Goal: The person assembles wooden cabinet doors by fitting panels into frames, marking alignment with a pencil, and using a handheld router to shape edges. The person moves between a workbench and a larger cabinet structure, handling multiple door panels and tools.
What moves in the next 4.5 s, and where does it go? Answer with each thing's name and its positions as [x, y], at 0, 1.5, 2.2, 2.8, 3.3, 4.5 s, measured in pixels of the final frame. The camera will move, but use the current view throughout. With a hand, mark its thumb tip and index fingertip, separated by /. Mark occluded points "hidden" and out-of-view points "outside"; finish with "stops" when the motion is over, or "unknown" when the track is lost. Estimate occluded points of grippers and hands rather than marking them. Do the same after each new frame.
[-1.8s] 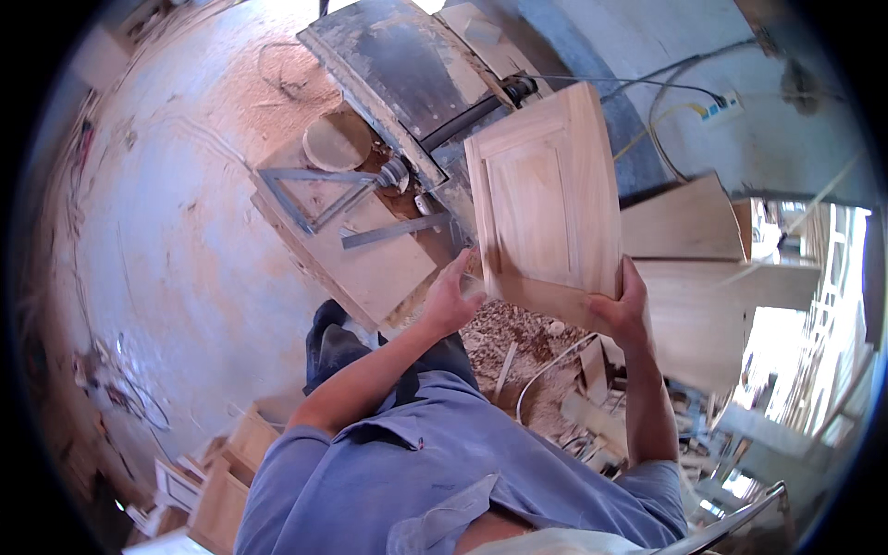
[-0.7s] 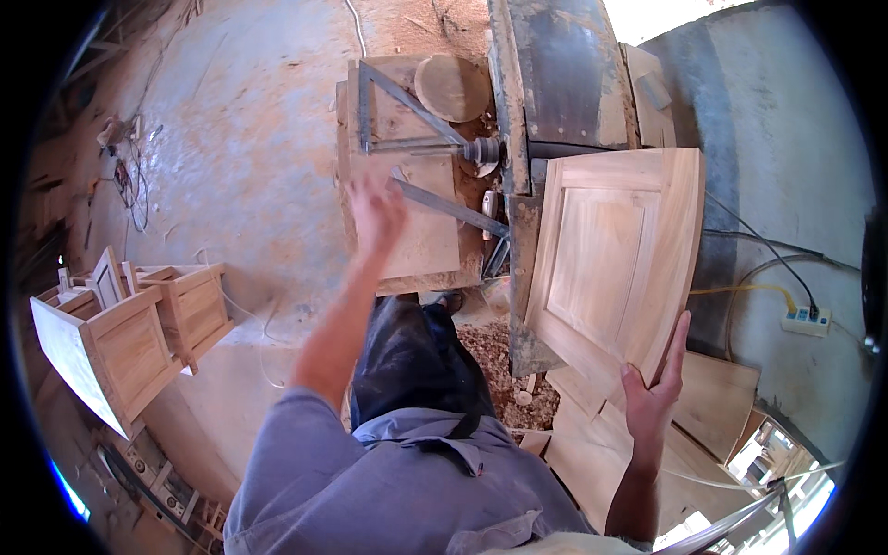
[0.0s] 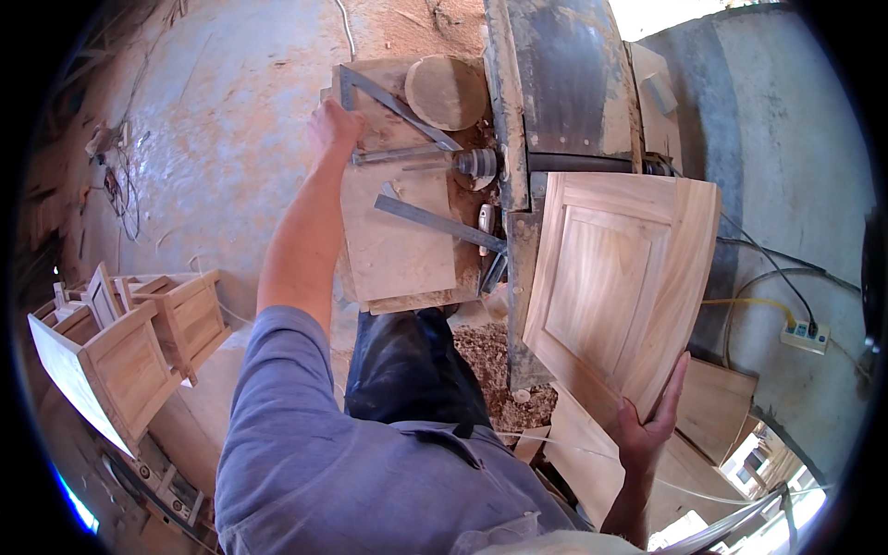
wooden raised-panel cabinet door: [615, 284] [617, 274] [624, 256] [631, 226] [633, 181] [636, 83]
left hand: [355, 114]/[339, 112] [574, 364]/[584, 332] [587, 343]/[592, 314] [586, 311]/[599, 287] [602, 281]/[611, 234] [611, 180]/[630, 121]
right hand: [630, 406]/[685, 355] [632, 389]/[691, 337] [646, 367]/[704, 311] [659, 335]/[714, 273] [675, 278]/[725, 212] [701, 130]/[726, 85]

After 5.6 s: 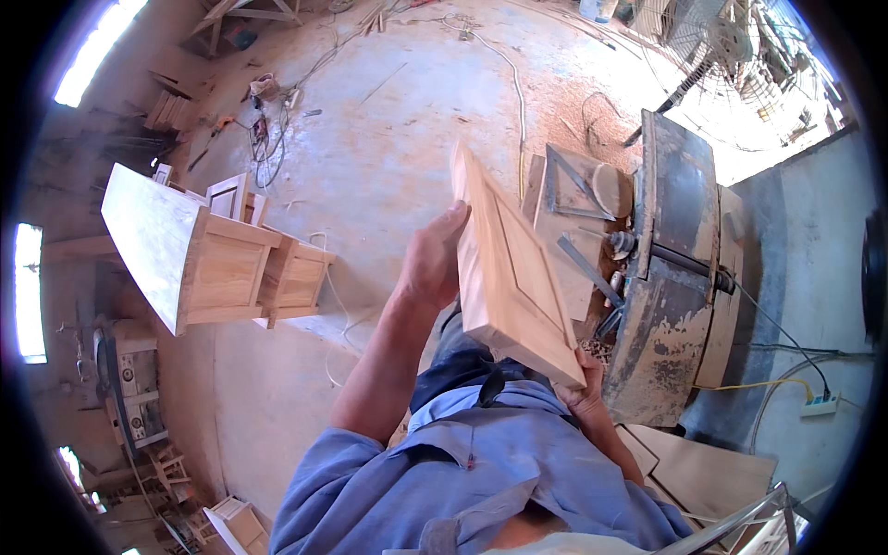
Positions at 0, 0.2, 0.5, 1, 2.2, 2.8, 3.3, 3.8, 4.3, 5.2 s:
wooden raised-panel cabinet door: [516, 271] [476, 272] [426, 274] [373, 278] [405, 325] [409, 306] [340, 205] [326, 141] [251, 104] [203, 93]
left hand: [460, 203]/[493, 204] [417, 194]/[437, 197] [374, 220]/[396, 223] [329, 229]/[343, 232] [358, 291]/[371, 287] [364, 280]/[381, 272] [268, 212]/[293, 191] [286, 173]/[293, 167] [242, 145]/[252, 141] [205, 118]/[208, 126]
right hand: [581, 352]/[561, 342] [542, 349]/[523, 343] [478, 345]/[470, 338] [522, 362]/[527, 357] [557, 340]/[561, 337] [473, 339]/[464, 346] [411, 223]/[413, 239] [384, 128]/[393, 128] [275, 60]/[274, 56] [211, 60]/[212, 54]

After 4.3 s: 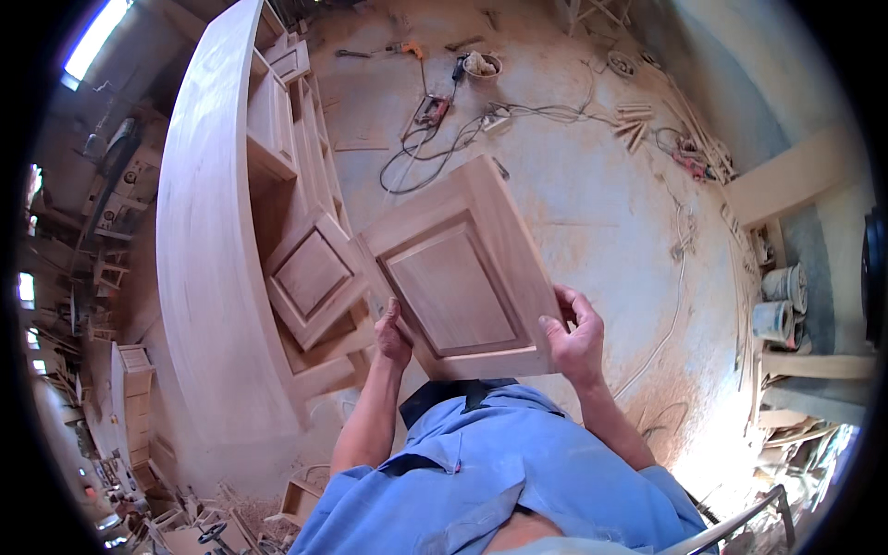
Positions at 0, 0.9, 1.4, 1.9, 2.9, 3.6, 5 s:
wooden raised-panel cabinet door: [455, 277] [409, 63] [377, 14] [327, 2] outside [314, 8] [282, 32]
left hand: [394, 294]/[411, 288] [381, 104]/[378, 112] [356, 49]/[364, 53] [326, 34]/[338, 30] [318, 18]/[328, 19] [313, 29]/[315, 36] [281, 38]/[276, 46]
right hand: [549, 317]/[555, 289] [464, 39]/[473, 24] outside outside outside outside [284, 28]/[282, 22]

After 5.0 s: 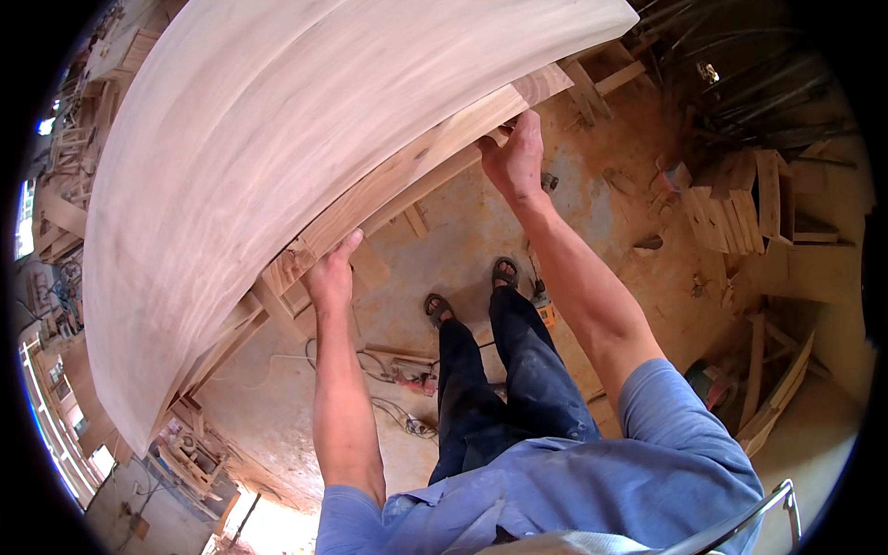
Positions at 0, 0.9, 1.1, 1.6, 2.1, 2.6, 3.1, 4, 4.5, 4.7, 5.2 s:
wooden raised-panel cabinet door: [423, 169] [496, 324] [500, 333] [604, 312] [483, 276] [348, 239] [320, 348] [487, 522] [552, 538] [595, 507] [609, 497]
wooden raised-panel cabinet door: [302, 272] [302, 272] [302, 272] [311, 272] [357, 443] [405, 527] outside [657, 530] [683, 494] [681, 486] [677, 499]
left hand: [354, 231]/[336, 217] [432, 358]/[425, 328] [431, 344]/[429, 315] [351, 299]/[344, 299] [399, 431]/[392, 423] [435, 489]/[441, 483] [542, 546]/[542, 550] [682, 517]/[689, 510] [709, 479]/[707, 476] [707, 472]/[702, 469] [672, 495]/[678, 493]
right hand: [476, 135]/[502, 112] [577, 320]/[573, 277] [591, 340]/[577, 298] [672, 337]/[667, 317] [606, 226]/[611, 203] [339, 237]/[337, 225] [307, 344]/[298, 335] [468, 529]/[460, 525] outside/[523, 547] [581, 515]/[572, 508] [591, 501]/[580, 496]

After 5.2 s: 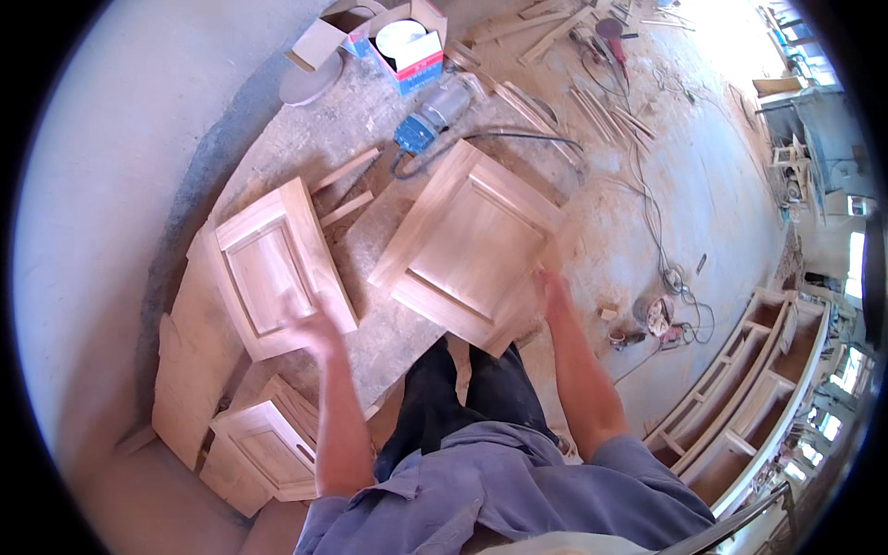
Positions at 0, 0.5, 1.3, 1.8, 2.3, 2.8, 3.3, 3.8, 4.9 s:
wooden raised-panel cabinet door: [472, 247] [485, 247] [485, 248] [508, 271] [508, 271] [508, 271] [508, 271] [488, 261] [489, 270]
blue handheld trim router: [434, 115] [436, 113] [650, 186] [602, 406] [582, 423] [586, 404] [578, 393] [580, 384] [518, 393]
left hand: [319, 295]/[296, 292] [437, 237]/[423, 211] [434, 232]/[418, 208] [606, 406]/[611, 344] [592, 415]/[592, 391] [586, 399]/[593, 370] [569, 385]/[580, 344] [476, 260]/[470, 226] [477, 263]/[476, 231]
right hand: [537, 270]/[542, 259] [447, 126]/[424, 106] [641, 208]/[643, 200] [554, 394]/[573, 383] [528, 418]/[549, 402] [537, 399]/[562, 382] [537, 386]/[560, 373] [538, 375]/[558, 367] [498, 384]/[533, 367]

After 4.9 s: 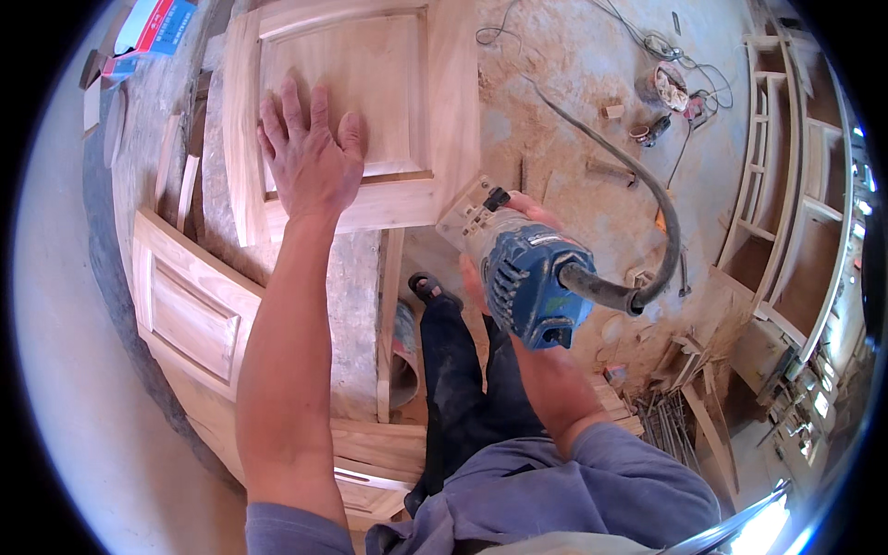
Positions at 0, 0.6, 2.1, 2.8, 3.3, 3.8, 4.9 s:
wooden raised-panel cabinet door: [354, 108] [354, 108] [349, 84] [338, 12] [343, 23] [332, 29] [330, 3]
blue handheld trim router: [520, 266] [539, 172] [658, 215] [614, 182] [580, 47] [529, 141] outside
left hand: [351, 117]/[321, 83] [353, 121]/[320, 85] [472, 127]/[455, 70] [313, 146]/[355, 97] [345, 33]/[329, 10] stops
right hand: [491, 265]/[539, 204] [469, 171]/[499, 123] [625, 221]/[641, 210] [577, 204]/[601, 178] [494, 74]/[531, 44] [472, 138]/[492, 89] outside

